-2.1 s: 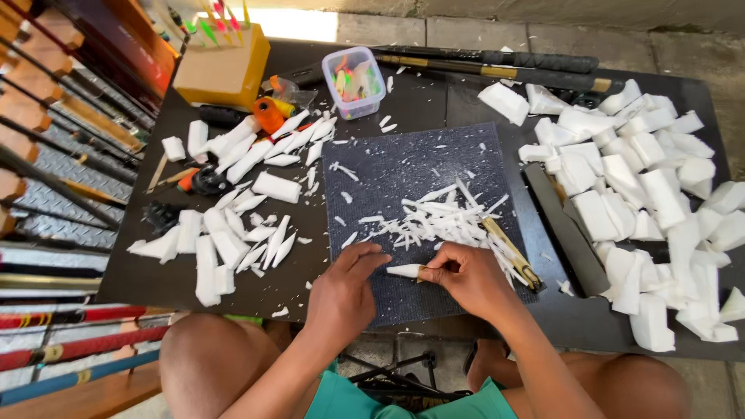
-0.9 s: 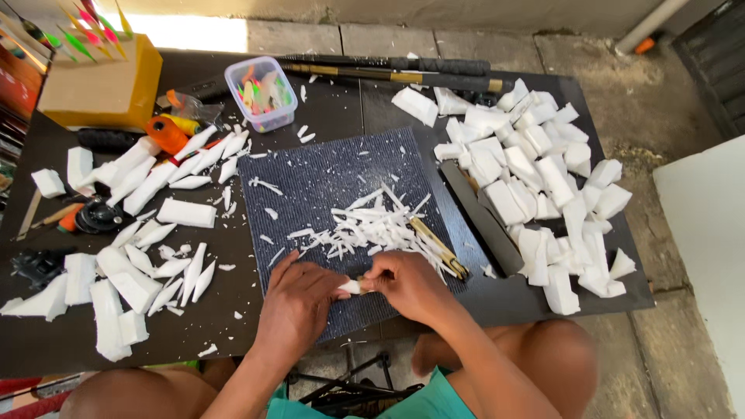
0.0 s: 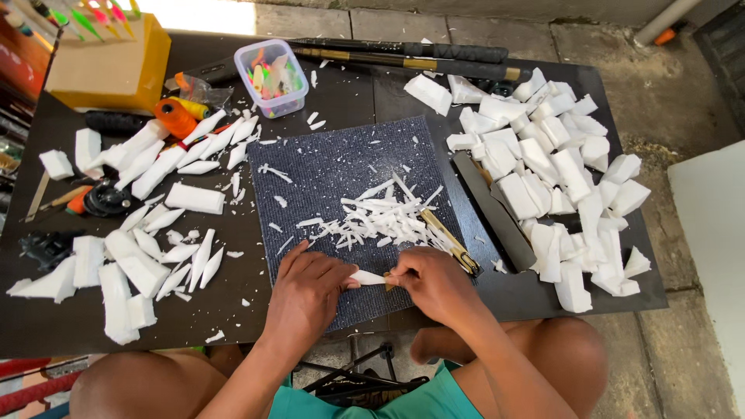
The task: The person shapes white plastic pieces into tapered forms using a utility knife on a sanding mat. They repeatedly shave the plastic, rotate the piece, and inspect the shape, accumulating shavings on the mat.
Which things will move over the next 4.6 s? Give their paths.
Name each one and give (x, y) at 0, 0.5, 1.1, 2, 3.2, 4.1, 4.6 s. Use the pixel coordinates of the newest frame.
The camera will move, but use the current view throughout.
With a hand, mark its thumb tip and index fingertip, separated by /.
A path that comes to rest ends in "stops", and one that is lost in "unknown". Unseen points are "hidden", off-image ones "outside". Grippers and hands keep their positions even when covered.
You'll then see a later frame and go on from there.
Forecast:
tapered white foam piece: (365, 278) (363, 280) (367, 278) (365, 277) (366, 279) (348, 271) (363, 281)
small brown sandpaper piece: (390, 282) (377, 283) (390, 283) (385, 275) (402, 274) (393, 276) (374, 283)
left hand: (339, 276)/(353, 275) (342, 277)/(354, 275) (345, 276)/(355, 274) (342, 276)/(353, 271) (357, 284)/(360, 270) (339, 287)/(338, 266) (342, 288)/(358, 273)
right hand: (397, 276)/(399, 282) (376, 283)/(384, 285) (391, 279)/(394, 284) (378, 273)/(381, 276) (407, 264)/(403, 270) (391, 283)/(393, 274) (374, 283)/(373, 278)

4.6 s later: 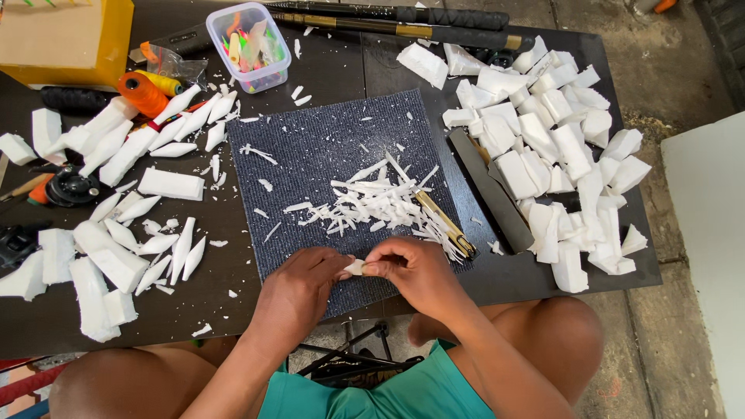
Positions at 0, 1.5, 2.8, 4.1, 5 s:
small brown sandpaper piece: (367, 269) (381, 267) (388, 263) (376, 264) (391, 266)
left hand: (333, 275)/(349, 259) (345, 274)/(347, 272) (346, 264)/(350, 264) stops
right hand: (366, 269)/(365, 264) (377, 270)/(383, 269) (384, 265)/(389, 267) (370, 260)/(373, 262) (391, 261)/(390, 267)

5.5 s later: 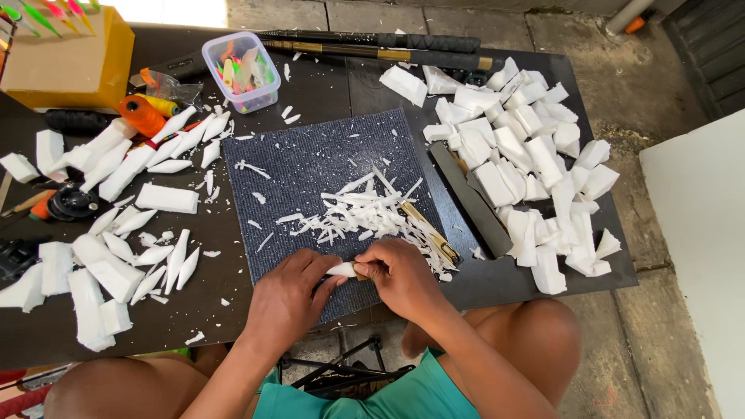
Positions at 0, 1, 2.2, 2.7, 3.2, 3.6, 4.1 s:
small brown sandpaper piece: (361, 271) (375, 254) (356, 264) (370, 261) (383, 257) (383, 257) (366, 262)
right hand: (354, 267)/(358, 271) (383, 267)/(370, 257) (365, 278)/(350, 267) (380, 271)/(368, 262) (403, 266)/(379, 258) (393, 260)/(377, 257) (363, 271)/(361, 267)

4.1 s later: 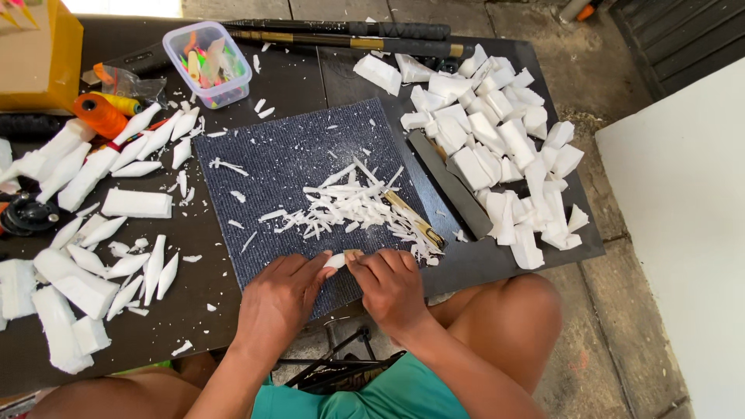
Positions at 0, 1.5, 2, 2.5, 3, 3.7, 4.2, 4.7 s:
small brown sandpaper piece: (353, 255) (340, 250) (348, 248) (351, 245) (351, 243) (350, 243) (350, 240) (337, 249)
right hand: (351, 265)/(348, 261) (361, 269)/(336, 250) (363, 261)/(348, 247) (368, 264)/(351, 256) (369, 261)/(351, 245) (370, 262)/(350, 243) (372, 259)/(350, 245) (358, 268)/(334, 254)

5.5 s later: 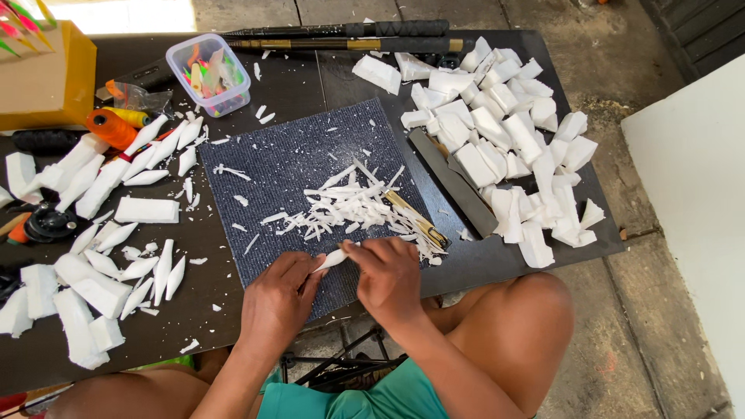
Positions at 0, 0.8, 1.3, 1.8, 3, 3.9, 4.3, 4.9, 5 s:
small brown sandpaper piece: (346, 244) (368, 236) (362, 238) (356, 247) (349, 251) stops
right hand: (371, 265)/(345, 245) (372, 249)/(365, 235) (364, 250)/(358, 237) (357, 255)/(353, 244) (349, 273)/(346, 252) (348, 265)/(345, 251) (349, 264)/(345, 248) (350, 264)/(344, 254) (350, 266)/(342, 254)

